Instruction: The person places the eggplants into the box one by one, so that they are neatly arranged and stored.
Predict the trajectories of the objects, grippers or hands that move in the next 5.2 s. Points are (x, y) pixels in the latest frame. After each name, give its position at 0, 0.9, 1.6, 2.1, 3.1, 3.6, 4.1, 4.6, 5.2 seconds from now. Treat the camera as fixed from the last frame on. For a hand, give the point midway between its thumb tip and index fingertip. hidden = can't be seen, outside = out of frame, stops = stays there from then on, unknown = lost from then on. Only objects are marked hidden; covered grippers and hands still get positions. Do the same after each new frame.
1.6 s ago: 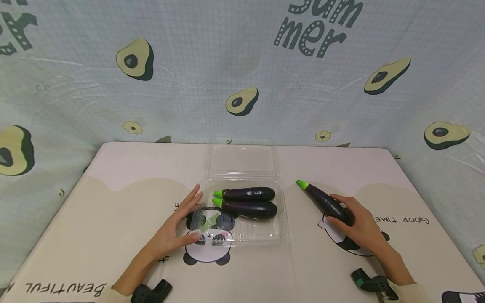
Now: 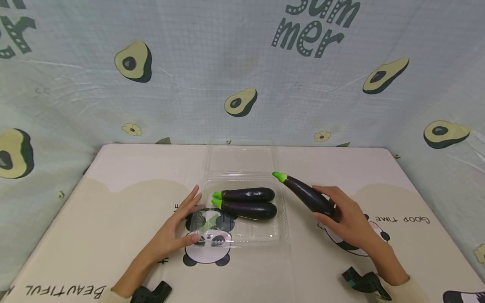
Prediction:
dark purple eggplant with green stem: (308, 196) (264, 204) (252, 211) (249, 215) (245, 220) (243, 221) (241, 226) stops
right hand: (310, 202) (270, 210) (258, 215) (255, 219) (249, 224) (247, 224) (248, 221) (248, 223) (256, 203)

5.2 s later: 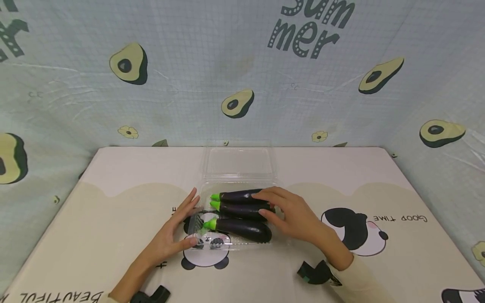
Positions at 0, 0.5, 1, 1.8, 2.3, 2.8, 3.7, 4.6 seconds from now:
left hand: (196, 220) (196, 220) (195, 220) (188, 206) (178, 175) (179, 159) (199, 161) (200, 160)
right hand: (253, 205) (266, 184) (276, 170) (281, 166) (279, 162) (278, 158) (273, 160) (273, 157)

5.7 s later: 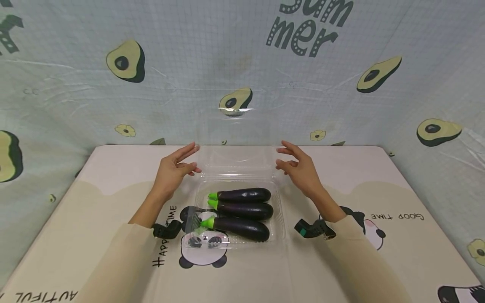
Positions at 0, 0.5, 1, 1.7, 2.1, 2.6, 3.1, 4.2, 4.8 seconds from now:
clear plastic hinged box lid: (237, 141) (239, 139) (240, 139) (240, 145) (240, 152) (239, 163) (240, 182) (239, 206) (238, 209)
left hand: (193, 154) (193, 153) (192, 155) (190, 164) (189, 170) (186, 182) (181, 192) (179, 205) (186, 216)
right hand: (276, 151) (279, 151) (281, 154) (284, 161) (287, 166) (289, 182) (292, 196) (292, 216) (285, 222)

